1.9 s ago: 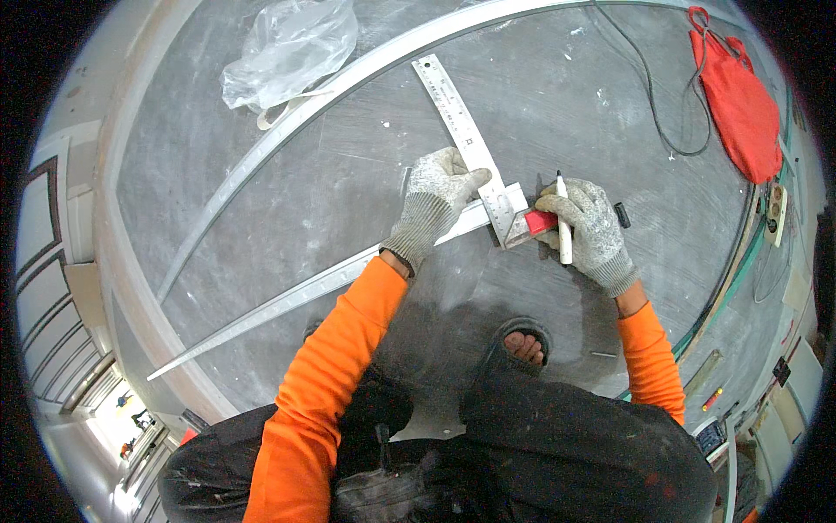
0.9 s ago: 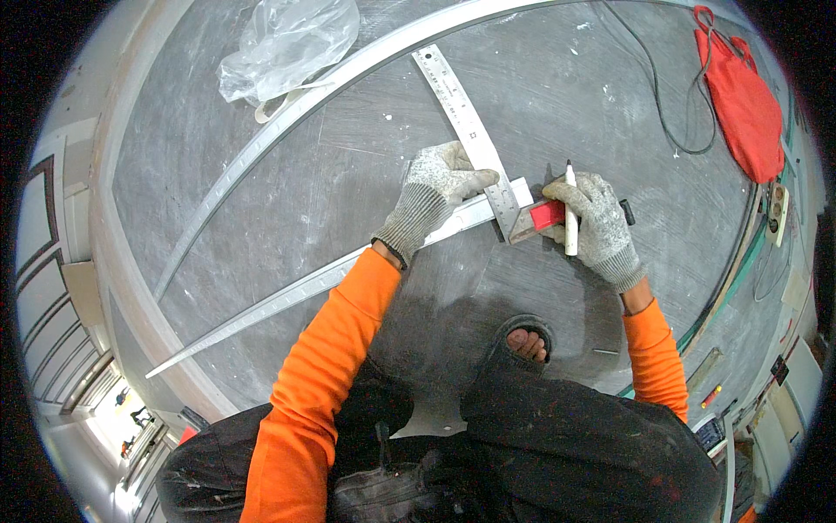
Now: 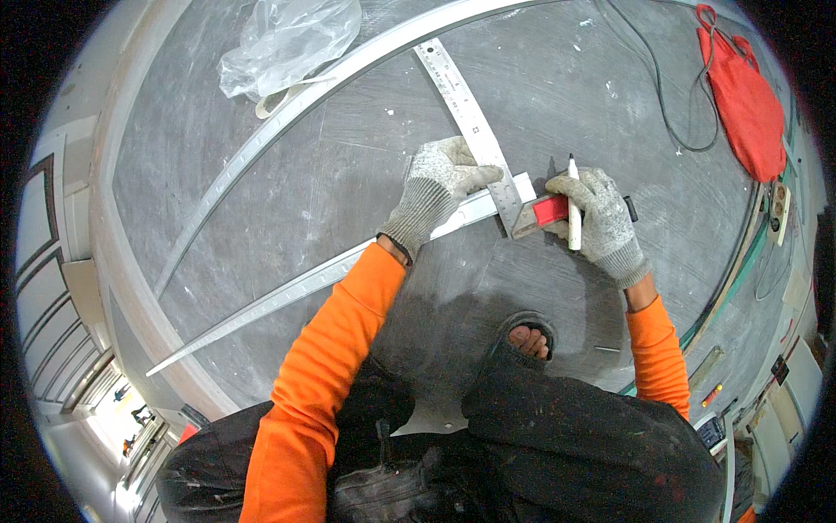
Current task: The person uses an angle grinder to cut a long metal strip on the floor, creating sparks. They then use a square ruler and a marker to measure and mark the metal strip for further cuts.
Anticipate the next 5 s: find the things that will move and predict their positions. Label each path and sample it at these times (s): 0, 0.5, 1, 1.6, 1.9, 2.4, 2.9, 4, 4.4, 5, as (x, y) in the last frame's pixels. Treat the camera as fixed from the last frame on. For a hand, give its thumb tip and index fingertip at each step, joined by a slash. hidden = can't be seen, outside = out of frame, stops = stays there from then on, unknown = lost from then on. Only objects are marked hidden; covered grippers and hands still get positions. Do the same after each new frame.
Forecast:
white marker pen: (575, 204) (574, 204) (588, 202) (558, 176) (551, 179) (547, 170) (550, 154) (554, 164) (562, 164) (565, 219)
right hand: (551, 226)/(554, 187) (551, 225)/(554, 185) (560, 210)/(560, 175) (532, 192)/(536, 186) (528, 195)/(533, 190) (525, 191)/(531, 184) (523, 170)/(523, 162) (527, 177)/(526, 169) (535, 175)/(534, 170) (559, 232)/(552, 205)

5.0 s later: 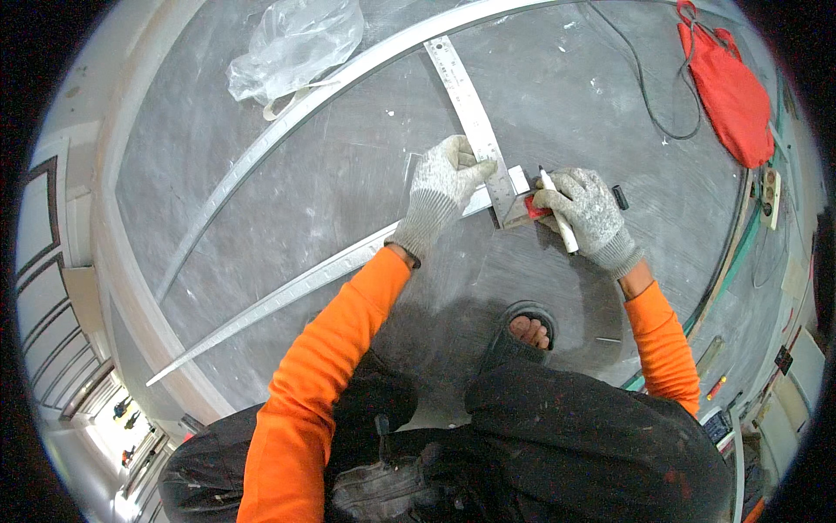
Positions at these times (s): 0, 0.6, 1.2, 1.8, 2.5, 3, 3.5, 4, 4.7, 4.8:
steel square ruler with red handle: (482, 137) (568, 134) (564, 126) (562, 126) (564, 126) (496, 129) (479, 138) stops
white marker pen: (558, 211) (610, 207) (603, 193) (585, 192) (592, 197) (559, 220) stops
long metal channel strip: (344, 263) (344, 261) (340, 257) (341, 256) (337, 261) (343, 254) (351, 244) (356, 243) stops
left hand: (493, 167)/(476, 155) (492, 209)/(483, 172) (487, 199)/(479, 168) (489, 197)/(481, 166) (486, 202)/(480, 173) (484, 196)/(478, 174) (490, 183)/(478, 176) (488, 177)/(477, 185) (493, 190)/(482, 189) (493, 190)/(484, 189)
right hand: (553, 223)/(544, 197) (581, 202)/(594, 183) (581, 188)/(586, 166) (568, 193)/(569, 163) (570, 198)/(574, 173) (551, 221)/(533, 201) (551, 221)/(528, 205) (557, 218)/(536, 198) (554, 222)/(533, 205) (554, 223)/(533, 205)

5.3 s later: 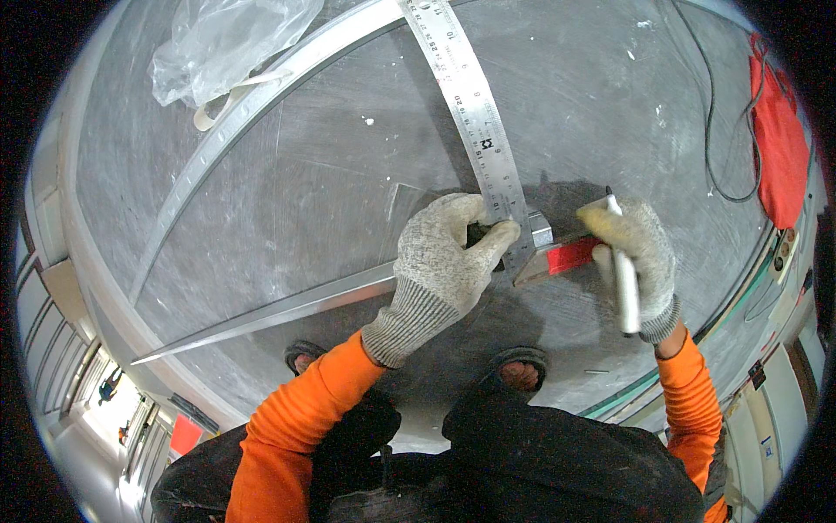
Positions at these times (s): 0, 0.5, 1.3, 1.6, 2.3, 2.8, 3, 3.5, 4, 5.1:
steel square ruler with red handle: (491, 153) (492, 153) (494, 153) (495, 153) (495, 153) (496, 153) (498, 153) (495, 149) (546, 142) (598, 149)
white marker pen: (623, 264) (611, 228) (599, 237) (599, 238) (597, 236) (604, 213) (617, 231) (589, 265) (602, 265) (627, 264)
long metal channel strip: (340, 290) (340, 292) (339, 292) (339, 292) (340, 291) (341, 291) (341, 290) (333, 294) (319, 305) (300, 309)
left hand: (510, 230)/(494, 220) (511, 230)/(494, 219) (514, 229)/(493, 222) (513, 228)/(491, 221) (513, 228)/(494, 220) (513, 227)/(493, 217) (514, 228)/(493, 217) (512, 222)/(494, 211) (509, 250)/(496, 210) (480, 232)/(481, 188)
right hand: (585, 259)/(583, 223) (564, 247)/(562, 235) (553, 261)/(553, 245) (554, 261)/(554, 246) (552, 261)/(554, 245) (556, 232)/(555, 216) (573, 235)/(568, 207) (565, 279)/(560, 242) (581, 266)/(588, 237) (592, 259)/(617, 228)

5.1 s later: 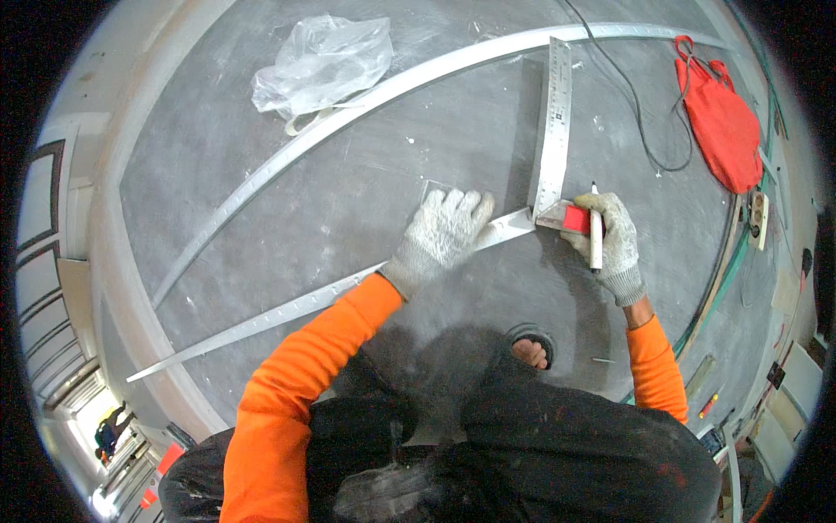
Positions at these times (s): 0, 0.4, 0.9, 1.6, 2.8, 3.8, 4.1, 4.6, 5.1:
steel square ruler with red handle: (554, 150) (553, 152) (528, 158) (492, 174) stops
white marker pen: (596, 229) (597, 231) (585, 233) (562, 234) (561, 229) stops
long metal channel strip: (337, 290) (337, 284) (341, 282) (361, 271) stops
left hand: (484, 231)/(482, 195) (481, 247)/(473, 212) (488, 241)/(474, 219) (497, 212)/(485, 199) (502, 204)/(485, 201) (501, 203)/(484, 201) (500, 210)/(485, 207) stops
right hand: (569, 233)/(580, 202) (566, 237)/(579, 204) (556, 244)/(563, 208) (547, 249)/(540, 217) (545, 243)/(538, 210) (550, 246)/(541, 206) stops

